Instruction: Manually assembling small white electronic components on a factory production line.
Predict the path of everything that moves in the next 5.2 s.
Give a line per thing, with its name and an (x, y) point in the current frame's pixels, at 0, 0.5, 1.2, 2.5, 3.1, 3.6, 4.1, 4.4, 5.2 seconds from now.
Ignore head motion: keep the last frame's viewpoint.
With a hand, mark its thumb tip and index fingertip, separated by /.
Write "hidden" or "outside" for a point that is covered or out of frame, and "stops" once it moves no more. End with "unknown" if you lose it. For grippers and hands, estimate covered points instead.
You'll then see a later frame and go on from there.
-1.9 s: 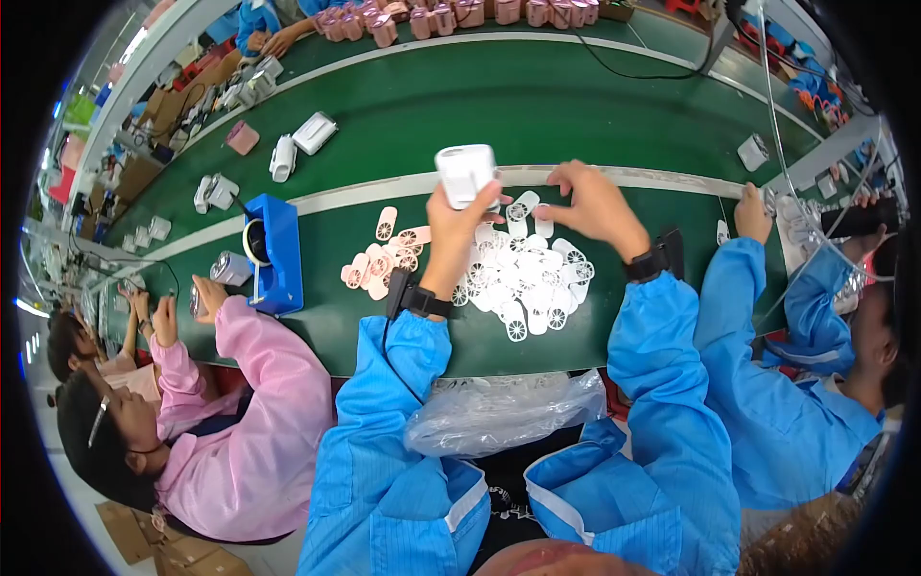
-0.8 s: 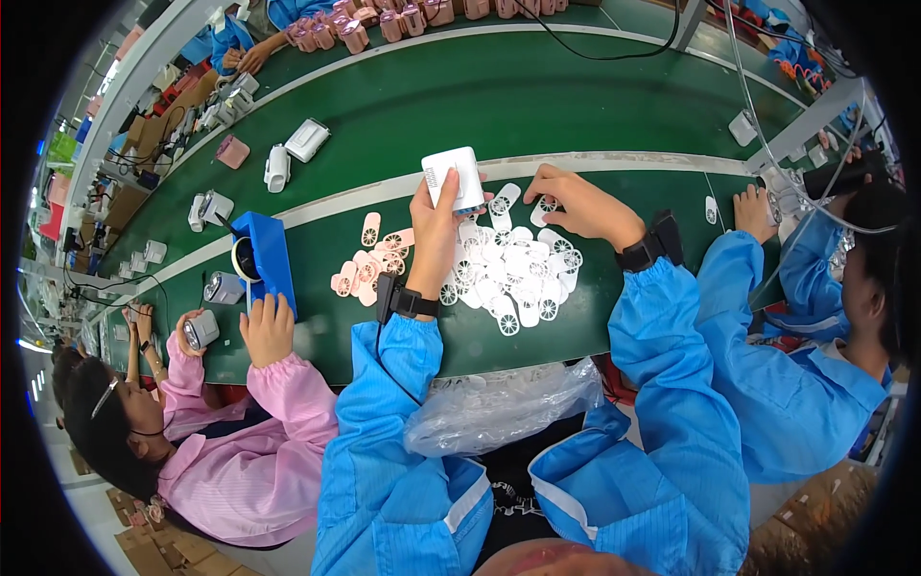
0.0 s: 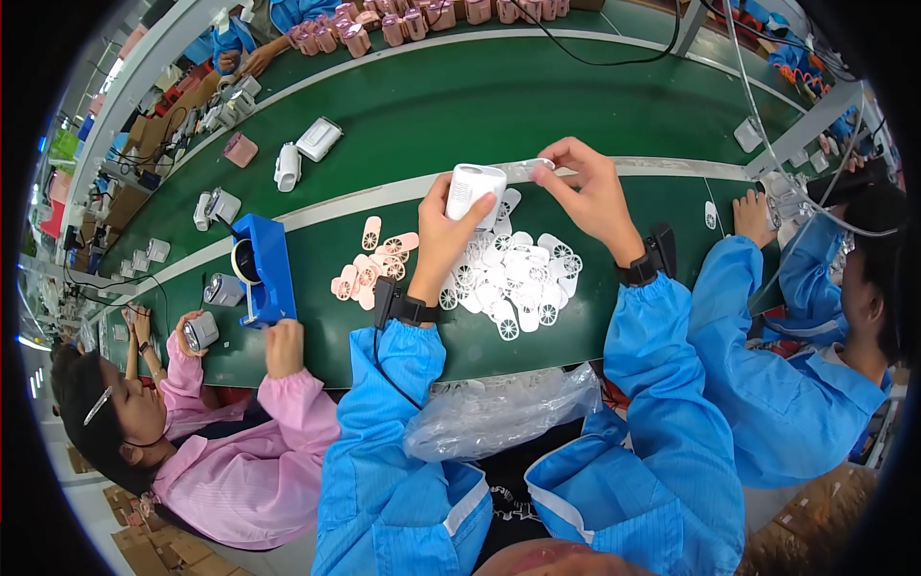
white plastic device housing: (475, 194) (475, 207) (494, 222) (489, 215) (471, 226) (464, 219) (474, 222) (473, 225) (479, 218)
white oval grille cover: (524, 170) (505, 190) (507, 198) hidden hidden hidden hidden hidden hidden
left hand: (481, 193)/(466, 174) (502, 216)/(476, 169) (520, 238)/(497, 188) (486, 196)/(477, 173) (425, 204)/(437, 191) (424, 208)/(425, 191) (428, 207)/(429, 189) (429, 208)/(430, 189) (435, 196)/(441, 177)
right hand: (531, 187)/(529, 174) (515, 208)/(512, 187) (523, 209)/(514, 193) (492, 248)/(502, 181) (457, 226)/(475, 184) (464, 225)/(476, 189) (465, 223)/(478, 181) (460, 229)/(470, 183) (467, 220)/(489, 159)

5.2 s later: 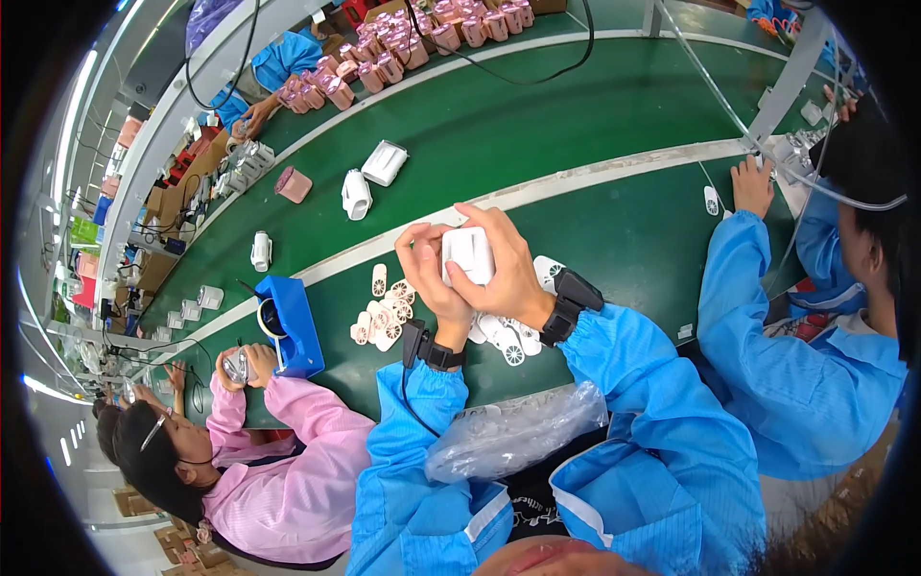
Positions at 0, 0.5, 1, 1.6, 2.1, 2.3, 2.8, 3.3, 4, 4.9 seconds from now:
white plastic device housing: (466, 256) (468, 259) (473, 255) (486, 254) (530, 122) (537, 120) (537, 120) hidden hidden hidden
white plastic device housing: (383, 163) (383, 163) (383, 163) (383, 163) (383, 163) (383, 163) (435, 211) (433, 233) (475, 250) (480, 252)
left hand: (422, 244)/(427, 223) (434, 252)/(431, 234) (439, 249)/(437, 234) (440, 222)/(441, 213) (456, 222)/(434, 212) (452, 227)/(431, 217) (446, 220)/(410, 209) (435, 220)/(428, 207) (489, 251)/(470, 215) (505, 271)/(480, 216)
right hand: (454, 261)/(462, 201) (456, 263)/(467, 204) (458, 260)/(458, 209) (502, 264)/(467, 230) (498, 135)/(524, 98) (427, 157)/(436, 103) (437, 177)/(458, 188) (513, 242)/(502, 228) (504, 237)/(492, 228) (507, 242)/(493, 229)

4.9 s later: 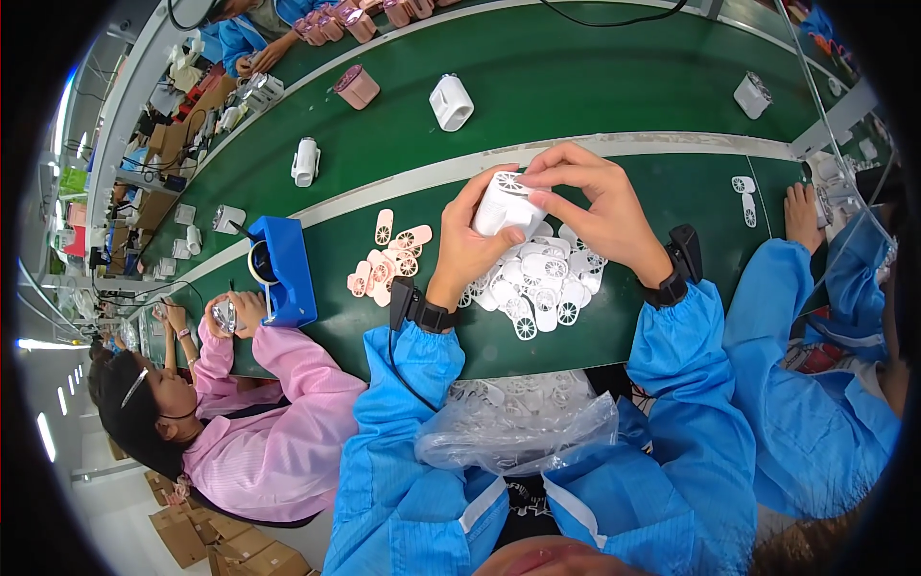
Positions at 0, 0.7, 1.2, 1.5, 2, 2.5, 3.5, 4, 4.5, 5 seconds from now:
white plastic device housing: (507, 209) (505, 208) (495, 204) (489, 210) (473, 221) (478, 224) (474, 210) (613, 85) (628, 79) hidden
white plastic device housing: (450, 102) (450, 102) (450, 102) (450, 102) (450, 102) (450, 102) (450, 102) (450, 102) (479, 95) (324, 261)
left hand: (532, 234)/(509, 166) (530, 234)/(505, 164) (503, 193)/(476, 164) (445, 185)/(445, 160) (423, 203)/(431, 179) (428, 209)/(435, 183) (423, 177)/(422, 162) (488, 175)/(469, 163) (485, 170)/(466, 158) (478, 168)/(458, 147)
right hand: (539, 201)/(525, 183) (539, 201)/(526, 186) (518, 234)/(509, 176) (509, 245)/(503, 164) (467, 223)/(469, 173) (471, 224)/(480, 180) (453, 200)/(481, 148) (591, 86)/(618, 63) (529, 83)/(559, 61) (496, 145)/(480, 125)

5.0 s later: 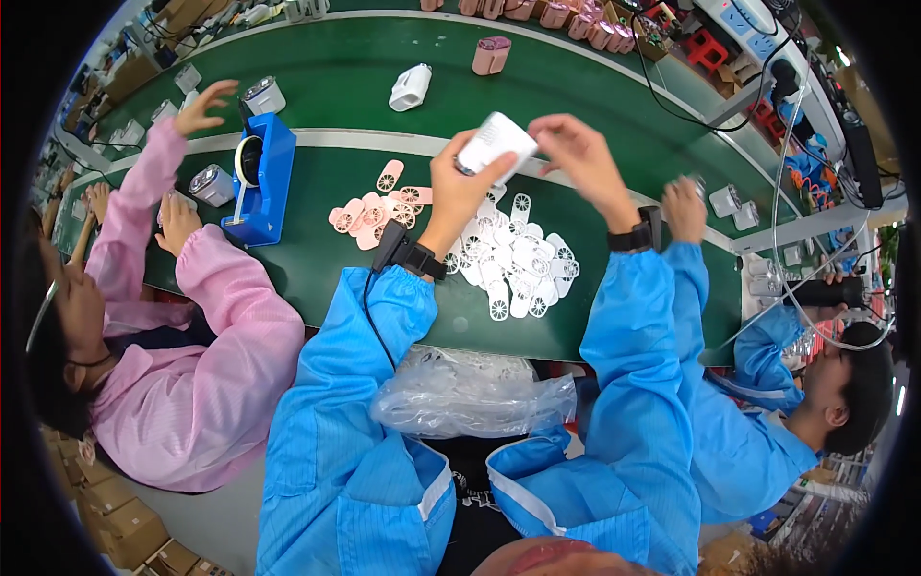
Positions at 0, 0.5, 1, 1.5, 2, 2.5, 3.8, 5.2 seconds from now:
white plastic device housing: (495, 148) (469, 133) (559, 174) (569, 188) (589, 192) (591, 196) (572, 190) (596, 138)
white oval grille cover: hidden (507, 199) (555, 173) (544, 181) (546, 178) hidden hidden hidden
left hand: (517, 159)/(497, 136) (468, 130)/(456, 126) (532, 188)/(516, 151) (519, 182)/(518, 163) (542, 217)/(533, 157) (534, 208)/(522, 166) (482, 174)/(485, 157) (497, 158)/(491, 144)
right hand: (537, 149)/(528, 128) (506, 203)/(502, 190) (557, 175)/(556, 162) (546, 190)/(555, 171) (552, 195)/(551, 174) (534, 212)/(541, 172) (502, 203)/(536, 164) (570, 143)/(596, 119)

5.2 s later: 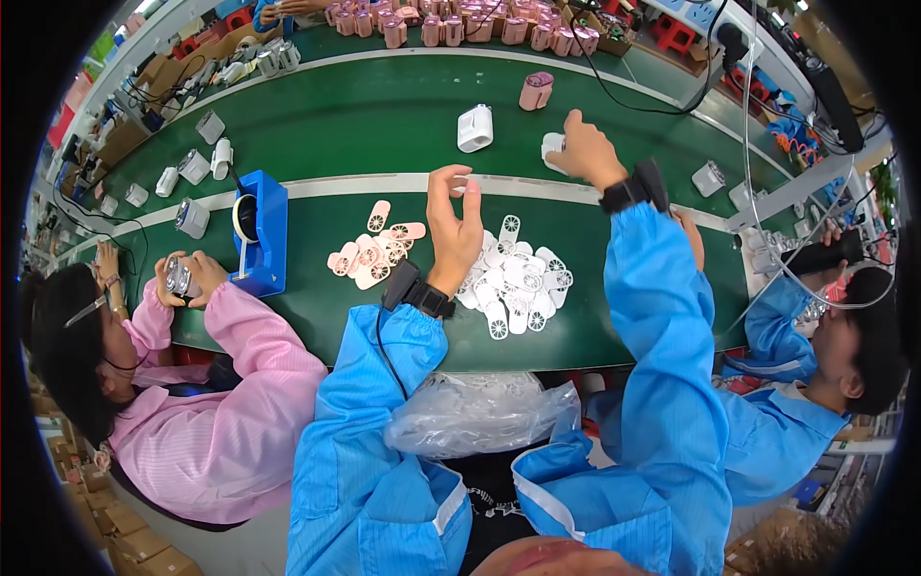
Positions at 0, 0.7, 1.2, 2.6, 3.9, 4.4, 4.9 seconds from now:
white plastic device housing: (555, 151) (599, 145) (599, 145) hidden hidden hidden hidden
white plastic device housing: (475, 128) (490, 121) (514, 196) (538, 213) (536, 209) (536, 207) (516, 209)
left hand: (474, 184)/(467, 171) (484, 186)/(477, 179) (507, 202)/(489, 169) (512, 218)/(506, 190) (519, 234)/(498, 185) (496, 197)/(483, 175) (450, 198)/(443, 168)
right hand: (547, 156)/(569, 127) (468, 134)/(503, 123) (507, 201)/(499, 173) (538, 211)/(537, 198) (534, 218)/(529, 198) (492, 248)/(516, 185) (463, 249)/(497, 182)

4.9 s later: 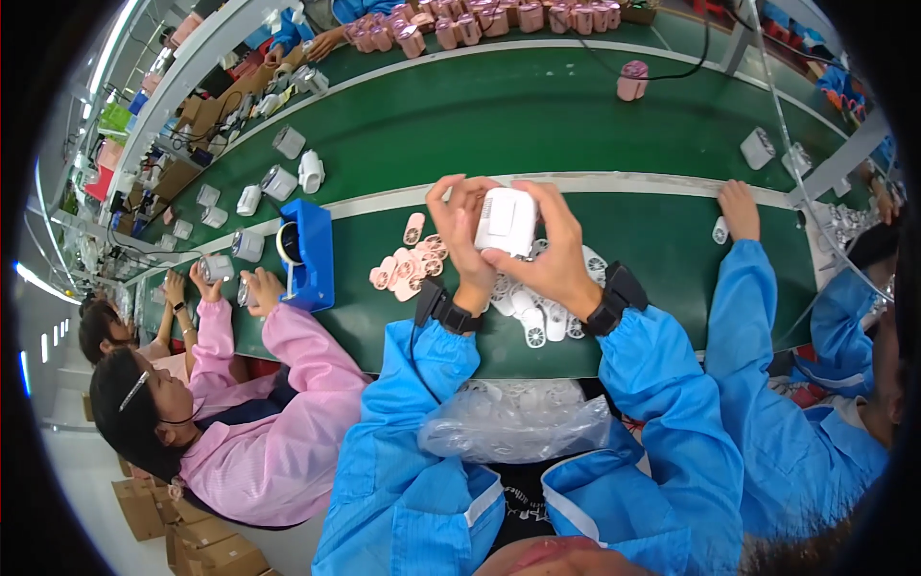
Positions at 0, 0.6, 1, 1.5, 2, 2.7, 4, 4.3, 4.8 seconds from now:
white plastic device housing: (507, 222) (513, 230) (511, 227) (514, 230) (515, 225) (505, 224) (596, 122) (596, 122) hidden
white plastic device housing: (311, 171) (311, 171) (311, 171) (311, 171) (311, 171) (311, 171) (428, 136) (452, 142) (483, 187)
left hand: (465, 210)/(460, 178) (482, 219)/(478, 195) (482, 229)/(476, 198) (483, 219)/(483, 192) (491, 213)/(487, 186) (485, 200)/(482, 189) (492, 190)/(487, 191) (486, 184)/(459, 176) (486, 179)/(478, 166)
right hand: (487, 259)/(514, 186) (507, 229)/(523, 194) (511, 232)/(533, 185) (510, 229)/(532, 173) (514, 223)/(537, 167) (509, 220)/(514, 196) (416, 144)/(446, 132) (460, 156)/(476, 126) (516, 216)/(519, 184)

